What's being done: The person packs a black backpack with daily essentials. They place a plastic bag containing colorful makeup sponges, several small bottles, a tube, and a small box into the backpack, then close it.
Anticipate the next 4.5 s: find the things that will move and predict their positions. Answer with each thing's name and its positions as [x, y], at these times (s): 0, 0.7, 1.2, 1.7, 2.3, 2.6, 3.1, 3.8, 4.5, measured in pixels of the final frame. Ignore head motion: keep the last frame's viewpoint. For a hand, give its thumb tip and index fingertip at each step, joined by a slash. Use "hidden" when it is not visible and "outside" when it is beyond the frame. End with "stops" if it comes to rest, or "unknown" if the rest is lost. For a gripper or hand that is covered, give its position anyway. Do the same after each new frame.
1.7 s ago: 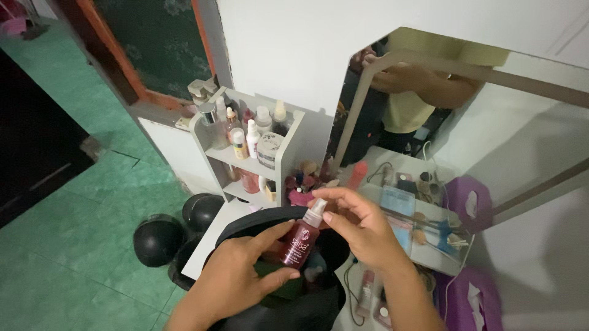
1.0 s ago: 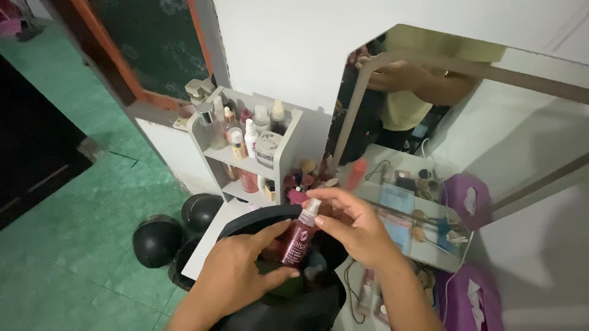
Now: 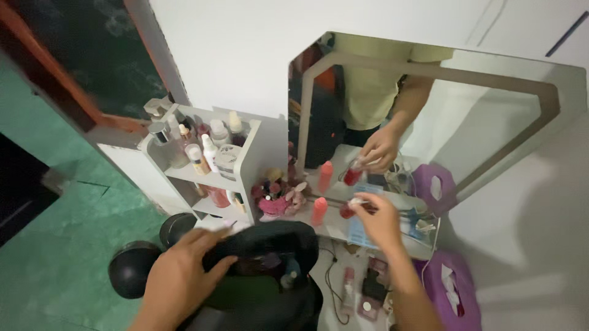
dark red spray bottle: [351, 208] [335, 207] hidden hidden [333, 210] stops
coral pink spray bottle: [318, 211] [318, 211] [316, 203] [308, 216] [204, 260] [207, 262] [212, 269] [209, 265] [209, 265]
black backpack: [258, 280] [254, 290] [233, 288] [214, 277] [195, 288] [200, 292] [197, 284] [232, 272] [213, 269]
left hand: [233, 263]/[230, 232] [208, 290]/[215, 265] [198, 262]/[197, 247] [204, 205]/[201, 195] [175, 327]/[176, 260] [182, 328]/[172, 253] [182, 302]/[173, 242] [208, 293]/[192, 256] [211, 309]/[188, 241]
right hand: [353, 204]/[356, 196] [333, 202]/[336, 186] [312, 205]/[321, 193] [339, 209]/[332, 184] [208, 274]/[202, 248] [215, 267]/[207, 254] [211, 273]/[213, 269] [226, 289]/[218, 275] [261, 301]/[250, 297]

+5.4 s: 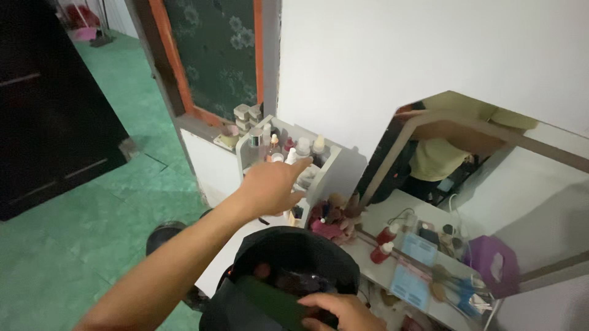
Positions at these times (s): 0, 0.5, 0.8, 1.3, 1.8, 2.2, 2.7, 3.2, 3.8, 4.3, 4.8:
square cream jar with floral lid: [307, 175] [304, 175] [302, 175] [298, 176] [313, 270] [318, 276] [353, 283] [364, 268] [358, 256] [343, 262] [321, 277]
square cream jar with floral lid: [295, 182] [295, 182] [295, 182] [295, 182] [295, 182] [295, 182] [295, 182] [290, 185] [282, 191] [287, 231] [296, 247]
black backpack: [283, 287] [288, 277] [296, 279] [294, 280] [303, 277] stops
left hand: [298, 195]/[305, 157] [296, 185]/[308, 162] [297, 182]/[305, 165] [296, 193]/[299, 159] [304, 295]/[326, 249] [293, 209]/[298, 181] [298, 194]/[309, 164] [284, 187]/[292, 173] [282, 209]/[283, 175] [282, 237]/[289, 221] [292, 247]/[297, 237]
right hand: [307, 323]/[302, 306] [313, 319]/[309, 305] [314, 318]/[309, 303] [319, 305]/[313, 294] [318, 271]/[311, 247] [320, 298]/[321, 255] [366, 292]/[354, 257] [392, 264]/[342, 256] [387, 258]/[343, 256] [361, 261]/[336, 254] [344, 262]/[320, 274]

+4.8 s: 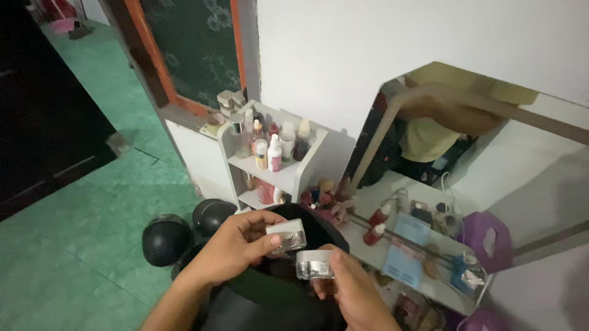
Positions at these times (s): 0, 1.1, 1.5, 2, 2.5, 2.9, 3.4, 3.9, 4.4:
square cream jar with floral lid: [315, 265] [282, 276] [282, 286] [303, 275] [275, 281] [261, 273] [262, 267] [251, 259] hidden
square cream jar with floral lid: [286, 236] [278, 253] [283, 265] [305, 257] [277, 264] [283, 275] [285, 264] [275, 257] hidden
black backpack: [276, 285] [276, 285] [276, 285] [271, 280] [264, 286] [270, 295] stops
left hand: [281, 237]/[287, 227] [279, 288]/[280, 246] [277, 302]/[271, 247] outside/[233, 323] outside/[259, 324] [275, 315]/[289, 238] [283, 296]/[294, 239] [272, 288]/[281, 230] [245, 253]/[252, 220]
right hand: [336, 249]/[313, 262] [286, 276]/[288, 265] [290, 305]/[276, 249] [309, 289]/[305, 240] [278, 293]/[278, 235] [278, 300]/[289, 226] [277, 305]/[309, 219] outside/[266, 314] [204, 292]/[198, 219]

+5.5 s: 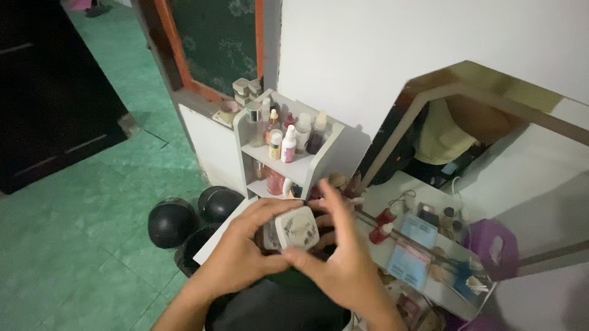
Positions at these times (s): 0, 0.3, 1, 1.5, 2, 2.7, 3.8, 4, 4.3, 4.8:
square cream jar with floral lid: [270, 236] [277, 238] [276, 247] [272, 248] [186, 228] [164, 223] [222, 190] [227, 195] [243, 202] [256, 201]
square cream jar with floral lid: [296, 230] [353, 227] [345, 246] [338, 252] [255, 240] [187, 262] [247, 233] [251, 237] [257, 247] [285, 234]
left hand: [290, 259]/[297, 203] [292, 266]/[293, 217] [274, 225]/[294, 233] [254, 206]/[292, 231] [155, 199]/[193, 193] [58, 214]/[104, 165] [41, 233]/[152, 175] [174, 217]/[187, 168] [234, 220]/[233, 178] [248, 208]/[247, 178]
right hand: [296, 245]/[322, 190] [329, 236]/[346, 202] [357, 232]/[336, 225] [370, 227]/[328, 224] [284, 191]/[241, 219] [155, 244]/[155, 218] [253, 175]/[219, 193] [254, 183]/[225, 198] [273, 184]/[237, 198] [307, 206]/[275, 207]

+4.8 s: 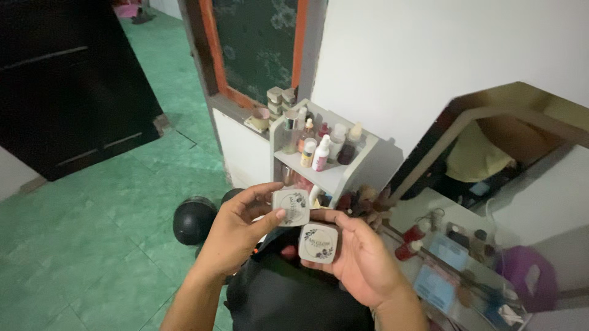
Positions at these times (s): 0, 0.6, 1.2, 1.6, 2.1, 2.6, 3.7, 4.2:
square cream jar with floral lid: [291, 208] [296, 221] [298, 227] [297, 231] [291, 246] [272, 272] [313, 267] [308, 276]
square cream jar with floral lid: [318, 243] [330, 242] [328, 244] [325, 246] [340, 249] [301, 279] hidden hidden
left hand: [284, 214]/[284, 184] [306, 256]/[309, 222] [311, 261]/[312, 221] [308, 263]/[311, 225] [298, 280]/[307, 241] outside/[289, 266] [310, 315]/[319, 249] [284, 303]/[305, 265]
right hand: [342, 216]/[309, 215] [332, 230]/[325, 222] [346, 228]/[326, 219] [330, 250]/[323, 222] [326, 270]/[332, 230] [306, 295]/[307, 263] [309, 288]/[317, 243] [302, 295]/[317, 264]

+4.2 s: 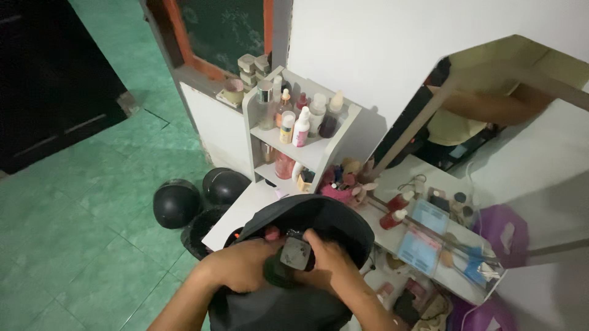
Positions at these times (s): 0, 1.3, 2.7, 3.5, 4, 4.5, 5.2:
square cream jar with floral lid: [295, 253] [290, 257] [286, 264] [290, 268] stops
left hand: [272, 282]/[291, 243] [295, 280]/[292, 235] [256, 290]/[254, 289] [284, 268]/[281, 243] [309, 131]/[306, 106] [311, 123]/[310, 104] [313, 117]/[309, 100]
right hand: [290, 273]/[304, 241] [297, 274]/[299, 240] [291, 289]/[289, 243] [314, 290]/[312, 241] outside/[311, 330] outside outside/[315, 330]

